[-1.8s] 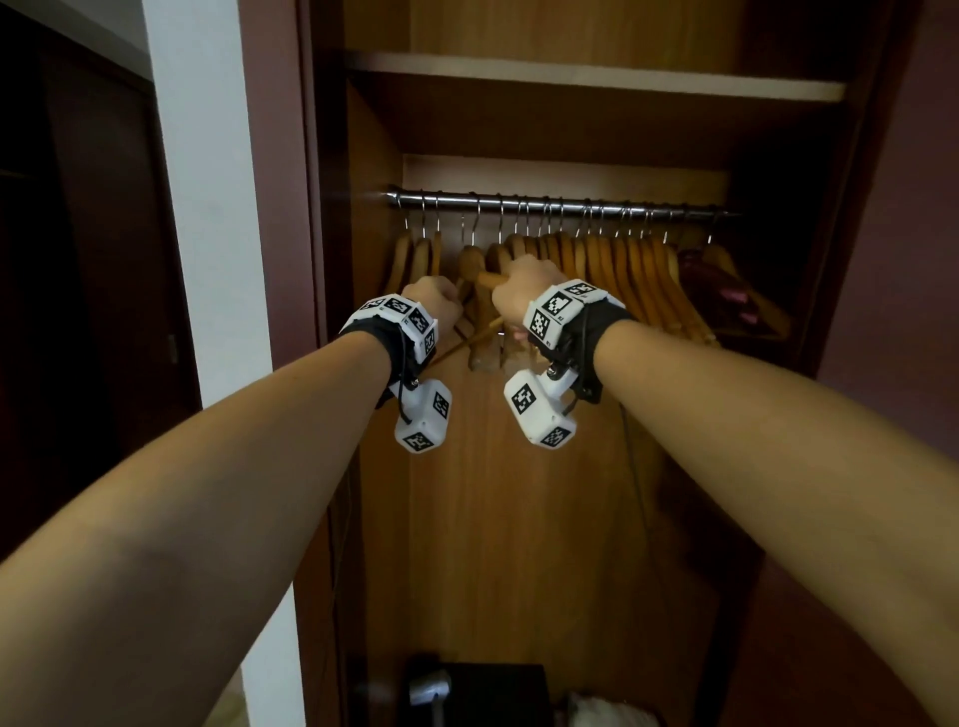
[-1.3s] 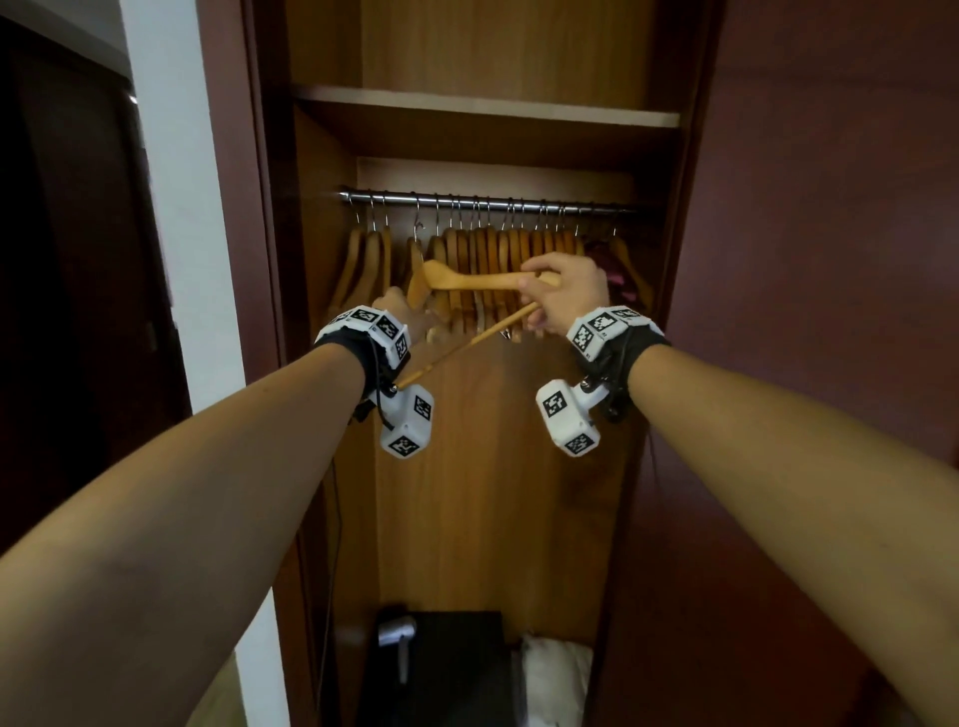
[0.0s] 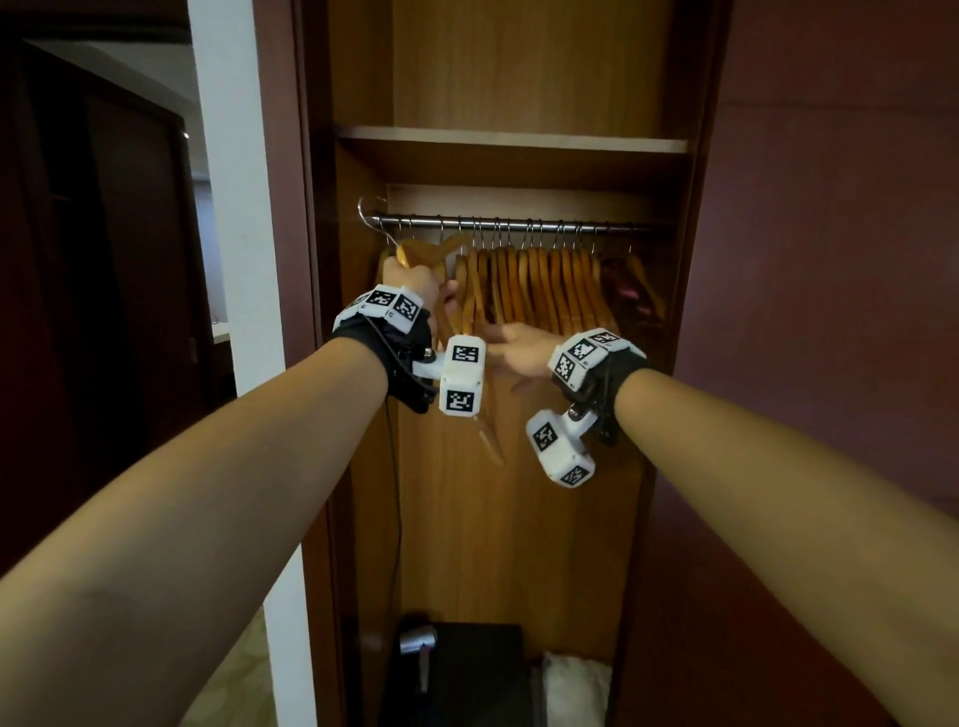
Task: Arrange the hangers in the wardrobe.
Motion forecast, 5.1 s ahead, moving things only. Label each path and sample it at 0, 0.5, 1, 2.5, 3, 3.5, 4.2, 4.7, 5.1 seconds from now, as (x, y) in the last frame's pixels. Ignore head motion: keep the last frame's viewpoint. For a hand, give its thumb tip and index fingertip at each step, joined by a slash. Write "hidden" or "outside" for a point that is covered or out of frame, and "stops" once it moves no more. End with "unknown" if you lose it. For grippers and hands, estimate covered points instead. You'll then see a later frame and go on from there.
light wooden hanger with bar: (442, 307) (454, 285) (446, 267) (420, 281) stops
left hand: (431, 281)/(416, 258) (449, 272)/(436, 273) (405, 281)/(405, 276) unknown
right hand: (467, 350)/(471, 338) (491, 344)/(483, 346) (446, 291)/(447, 297) (410, 285)/(426, 280) (398, 306)/(397, 292) (414, 311)/(416, 292) (427, 313)/(423, 291) (438, 306)/(431, 305) (456, 313)/(444, 301)

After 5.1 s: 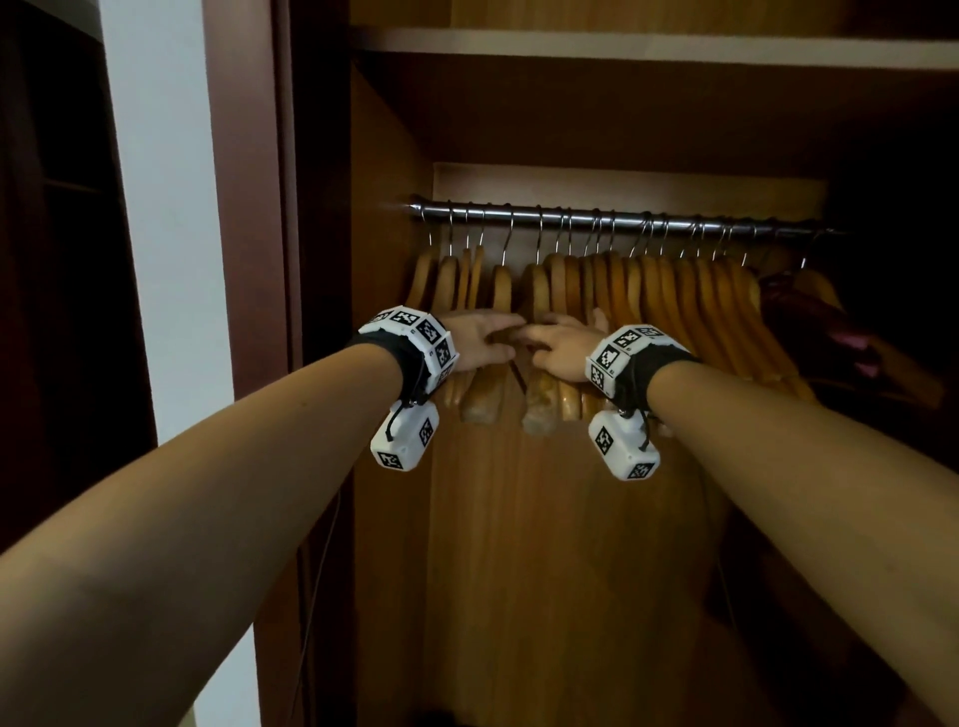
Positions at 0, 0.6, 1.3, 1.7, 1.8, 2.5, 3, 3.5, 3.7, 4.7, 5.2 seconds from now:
thick wooden suit hanger: (498, 307) (522, 313) stops
wide pale wooden hanger: (541, 303) (543, 296) (559, 296) (544, 294) (557, 306) stops
brown wooden clip hanger: (559, 292) (571, 296) (579, 294) (567, 286) (574, 291) (569, 297) stops
reddish wooden hanger: hidden hidden hidden (644, 294) (643, 294) (603, 314) (623, 297) (625, 291) (613, 284) stops
orange wooden hanger: hidden hidden hidden hidden (661, 294) (643, 316) (661, 322) (664, 309) (660, 299) (637, 291) (641, 281)
left hand: (514, 351)/(523, 319) (555, 347)/(552, 320) (579, 373)/(574, 346) (597, 341)/(574, 323) (611, 360)/(609, 320) (611, 346)/(585, 332) (627, 358)/(643, 363) (698, 370)/(670, 352) (689, 356)/(660, 355) (653, 341)/(659, 319) (713, 352)/(672, 319)
right hand: (531, 357)/(511, 336) (553, 366)/(538, 351) (596, 361)/(576, 340) (635, 340)/(612, 325) (638, 346)/(614, 327) (667, 347)/(646, 324) (696, 346)/(667, 337) (713, 358)/(702, 330) (726, 357)/(699, 346) (701, 358)/(675, 361) (724, 373)/(703, 343)

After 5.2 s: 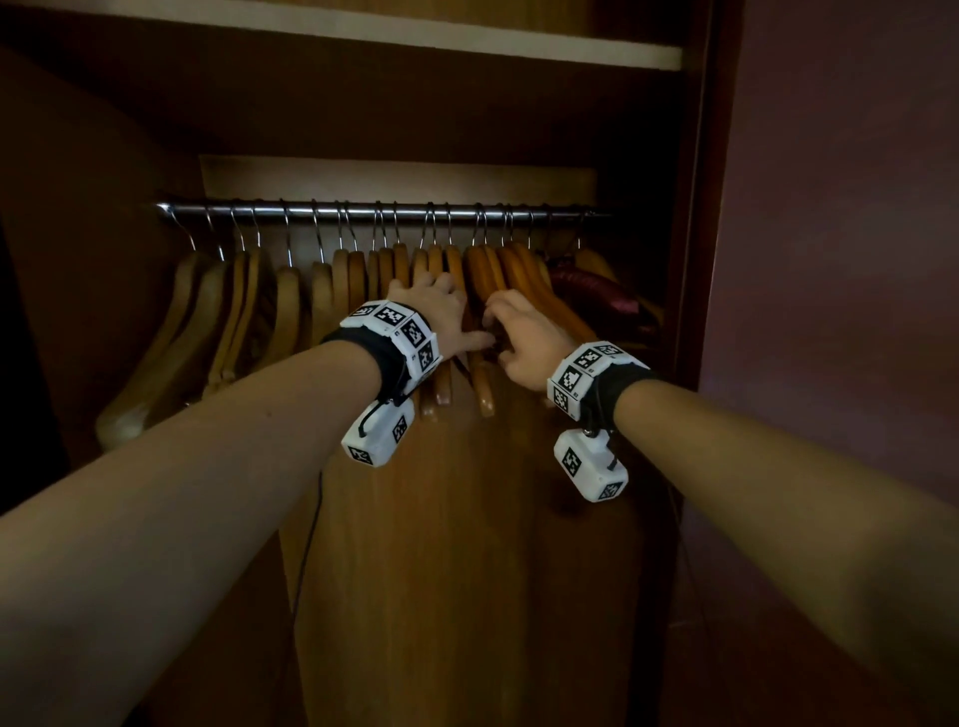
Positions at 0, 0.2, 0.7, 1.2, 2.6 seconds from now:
left hand: (490, 333)/(459, 304) (482, 356)/(491, 293) (473, 328)/(488, 313) (519, 338)/(509, 319) (505, 340)/(528, 311)
right hand: (506, 352)/(486, 325) (512, 327)/(502, 303) (537, 328)/(511, 321) (552, 339)/(519, 309) (581, 312)/(590, 277)

